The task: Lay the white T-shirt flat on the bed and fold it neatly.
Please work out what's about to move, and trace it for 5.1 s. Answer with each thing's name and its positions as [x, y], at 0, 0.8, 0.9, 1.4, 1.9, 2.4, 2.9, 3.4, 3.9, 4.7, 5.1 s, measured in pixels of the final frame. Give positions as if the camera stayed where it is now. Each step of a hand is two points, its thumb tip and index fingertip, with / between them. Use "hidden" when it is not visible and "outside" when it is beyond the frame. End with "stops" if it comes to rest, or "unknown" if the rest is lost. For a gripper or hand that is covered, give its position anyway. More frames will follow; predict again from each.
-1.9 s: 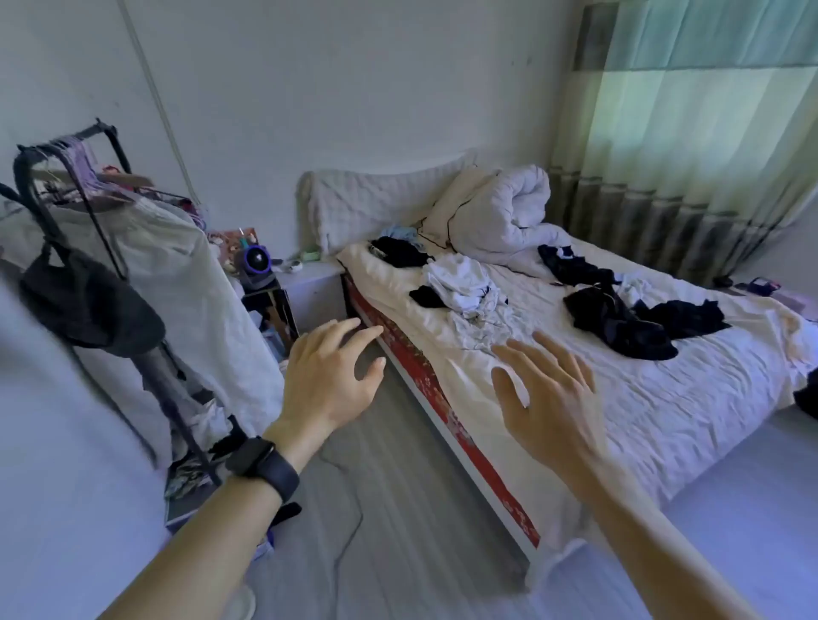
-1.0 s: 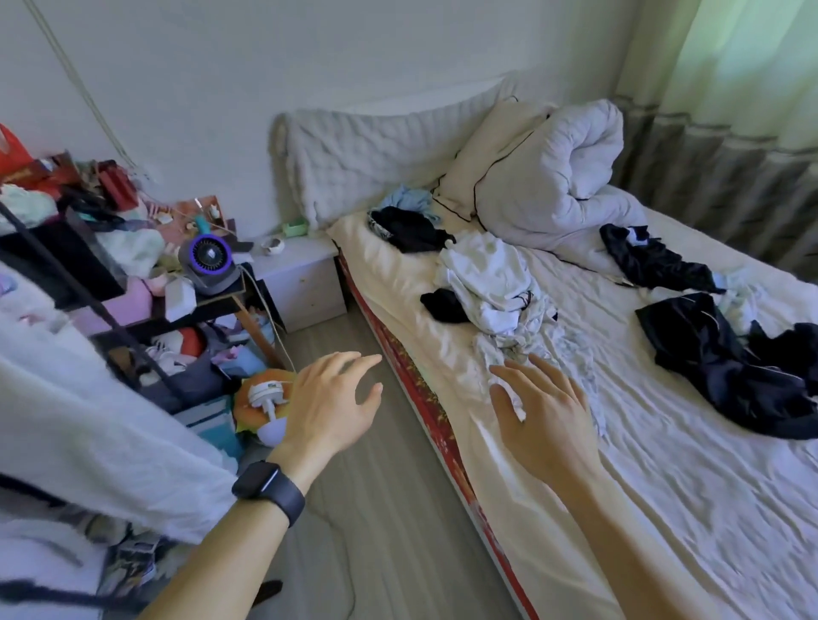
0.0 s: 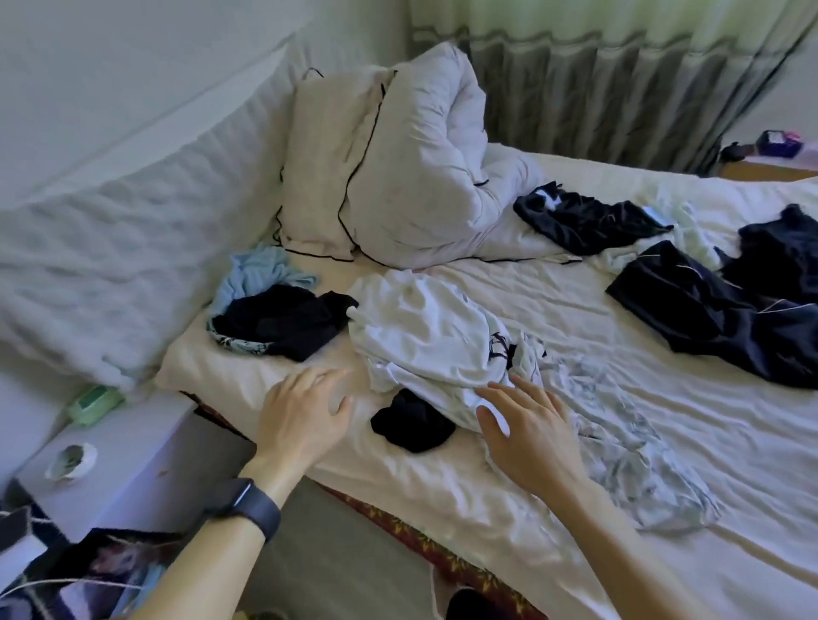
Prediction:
white T-shirt with ACHOCK print: [428, 335] [428, 335] [425, 339] [415, 317] [432, 217] [460, 228] [495, 215] [474, 205] [487, 157] [434, 151] [464, 191]
left hand: [348, 392]/[347, 365] [366, 406]/[368, 381] [364, 412]/[369, 384] [411, 269]/[413, 231] [415, 43]/[412, 45] [451, 158]/[450, 83] [436, 66]/[445, 63] [466, 58]/[482, 5] outside outside [362, 70]/[353, 56]
right hand: [483, 409]/[476, 391] [457, 383]/[478, 354] [464, 382]/[477, 366] [420, 253]/[418, 248] [433, 250]/[458, 196] [494, 85]/[482, 88] [582, 43]/[587, 44] [554, 18]/[548, 23] [409, 151]/[470, 143] outside outside

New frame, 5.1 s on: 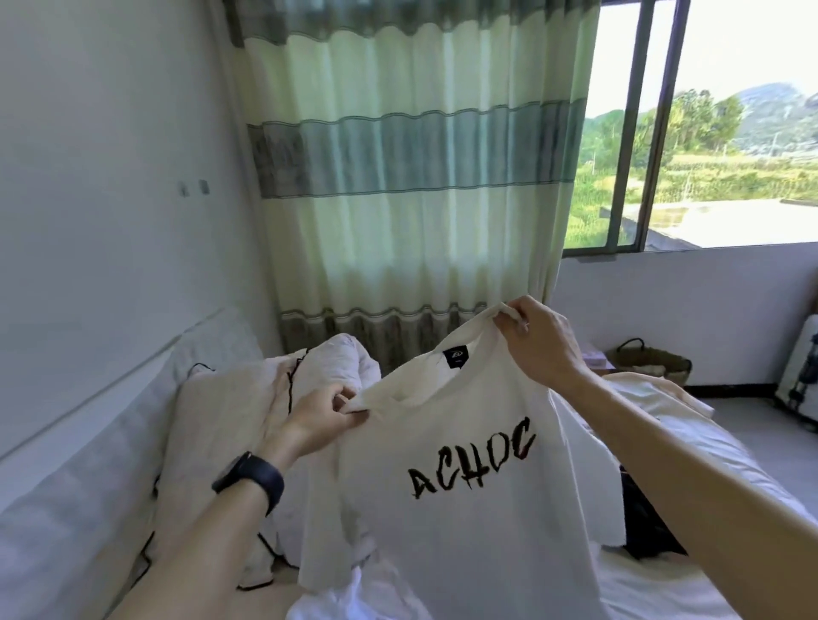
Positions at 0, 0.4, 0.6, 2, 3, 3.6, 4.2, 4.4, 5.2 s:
white T-shirt with ACHOCK print: [473, 492] [514, 490] [509, 518] outside outside outside outside outside outside
left hand: [370, 415]/[358, 405] [461, 420]/[447, 417] [430, 438]/[409, 467] [208, 593]/[210, 596] [257, 592]/[226, 613] [339, 570]/[323, 583] outside outside outside
right hand: [498, 311]/[502, 318] [488, 331]/[488, 332] [538, 349]/[536, 349] [643, 574]/[648, 600] [583, 571]/[594, 568] [497, 556]/[502, 557] outside outside outside

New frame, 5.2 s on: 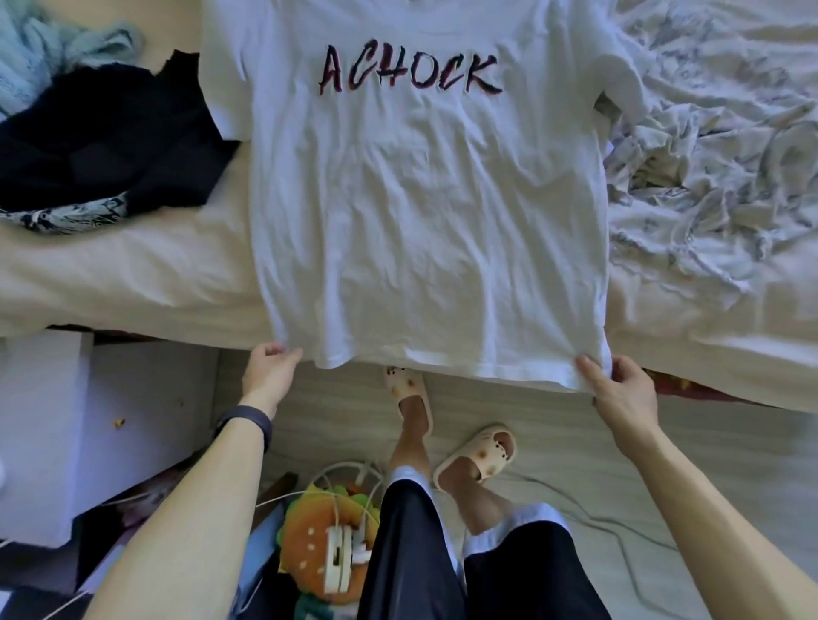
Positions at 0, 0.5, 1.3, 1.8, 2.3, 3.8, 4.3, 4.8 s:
white T-shirt with ACHOCK print: [428, 166] [424, 177] [425, 198] [426, 206] [418, 188] [425, 207] [419, 204] [424, 222]
left hand: [299, 350]/[286, 350] [262, 341]/[258, 350] [302, 348]/[312, 362] [283, 359]/[291, 359] [261, 386]/[262, 380] [342, 353]/[354, 358] [333, 389]/[334, 400] [324, 412]/[321, 420]
right hand: [583, 358]/[588, 372] [579, 360]/[577, 362] [557, 362]/[560, 373] [567, 374]/[577, 375] [589, 384]/[597, 384] [521, 371]/[527, 376] [534, 389]/[545, 399] [550, 402]/[563, 417]

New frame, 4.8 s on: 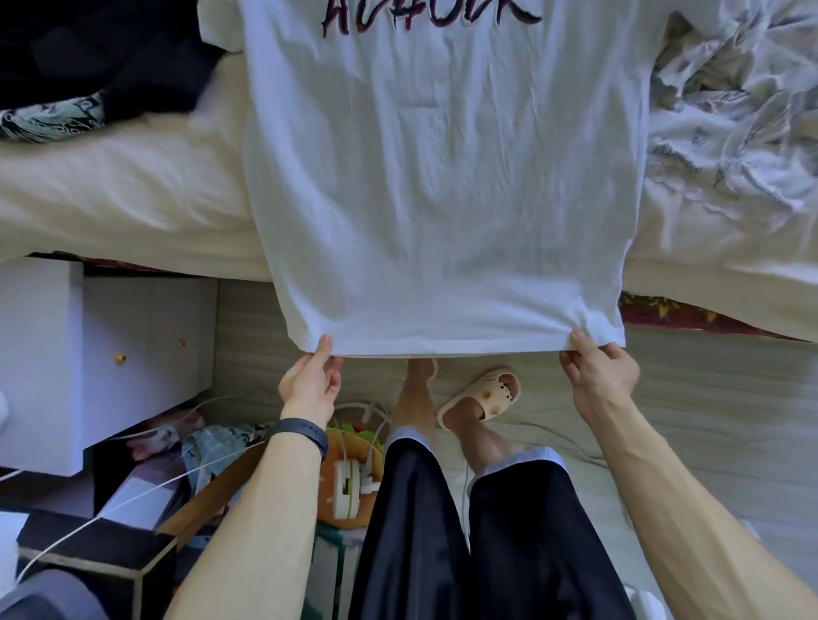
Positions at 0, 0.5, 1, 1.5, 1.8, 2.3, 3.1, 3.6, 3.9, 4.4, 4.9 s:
white T-shirt with ACHOCK print: [447, 128] [444, 131] [447, 94] [446, 45] [479, 23] [561, 25] [580, 17] outside [452, 85] [464, 53] [500, 38]
left hand: [335, 342]/[333, 351] [340, 351]/[339, 356] [484, 179]/[464, 134] outside outside outside outside outside outside outside outside
right hand: [573, 332]/[588, 346] [569, 344]/[576, 358] [557, 204]/[560, 185] outside outside [730, 9]/[733, 21] [746, 18]/[740, 22] outside [554, 91]/[566, 82] [624, 26]/[613, 34] outside/[620, 35]

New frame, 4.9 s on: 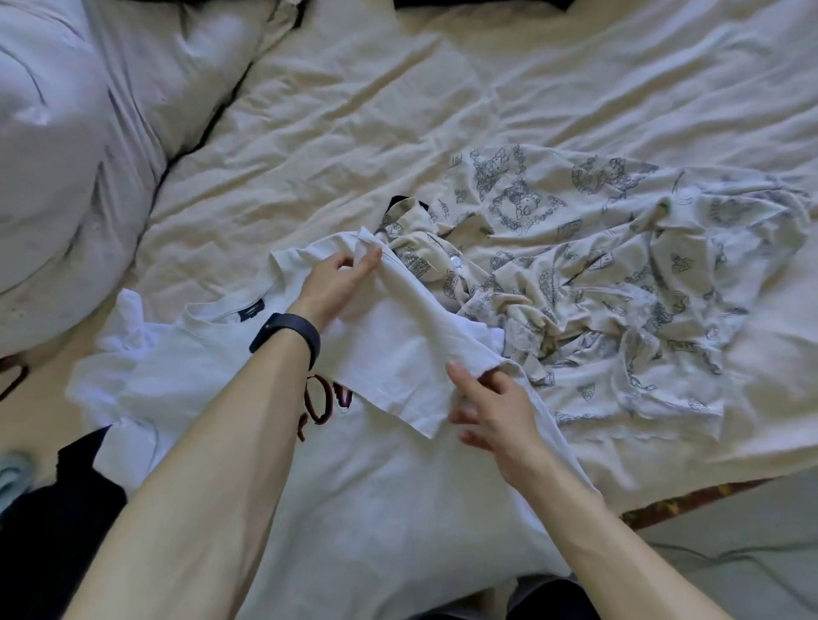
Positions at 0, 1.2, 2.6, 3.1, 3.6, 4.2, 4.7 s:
white T-shirt with ACHOCK print: [364, 441] [335, 446] [244, 514] [228, 519] [146, 587] [316, 474] [298, 491]
left hand: [380, 245]/[370, 272] [434, 394]/[367, 364] [115, 516]/[112, 529] [119, 541]/[125, 542] [37, 601]/outside [209, 547]/[194, 510] [169, 541]/[179, 537]
right hand: [446, 361]/[459, 381] [357, 317]/[353, 267] [118, 455]/[131, 416] [79, 475]/[81, 462] [56, 472]/outside [153, 409]/[194, 385] [140, 415]/[162, 404]

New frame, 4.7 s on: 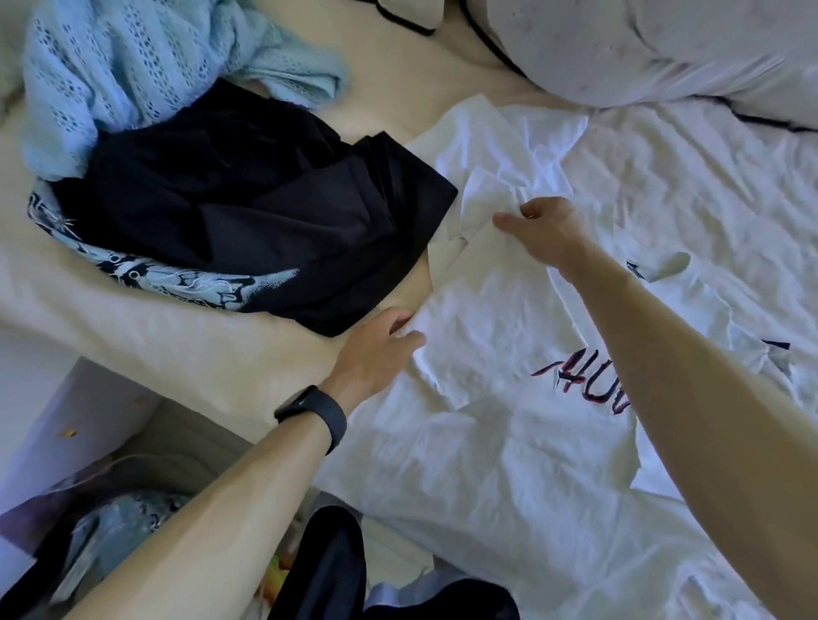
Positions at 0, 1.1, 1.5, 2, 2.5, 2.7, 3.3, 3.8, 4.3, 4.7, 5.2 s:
white T-shirt with ACHOCK print: [550, 428] [552, 416] [539, 413] [547, 428] [539, 426] [540, 466] outside outside outside [565, 468] [552, 435]
left hand: [422, 333]/[418, 333] [494, 248]/[513, 212] [484, 375]/[518, 335] [392, 438]/[365, 395] [346, 518]/[332, 505] [331, 579]/[319, 569] outside outside outside [413, 316]/[392, 339] [436, 283]/[415, 309]
right hand: [497, 220]/[508, 231] [475, 348]/[514, 313] [498, 399]/[549, 376] [593, 563]/[627, 561] outside outside outside outside outside outside/[808, 573] [749, 469]/[739, 479]

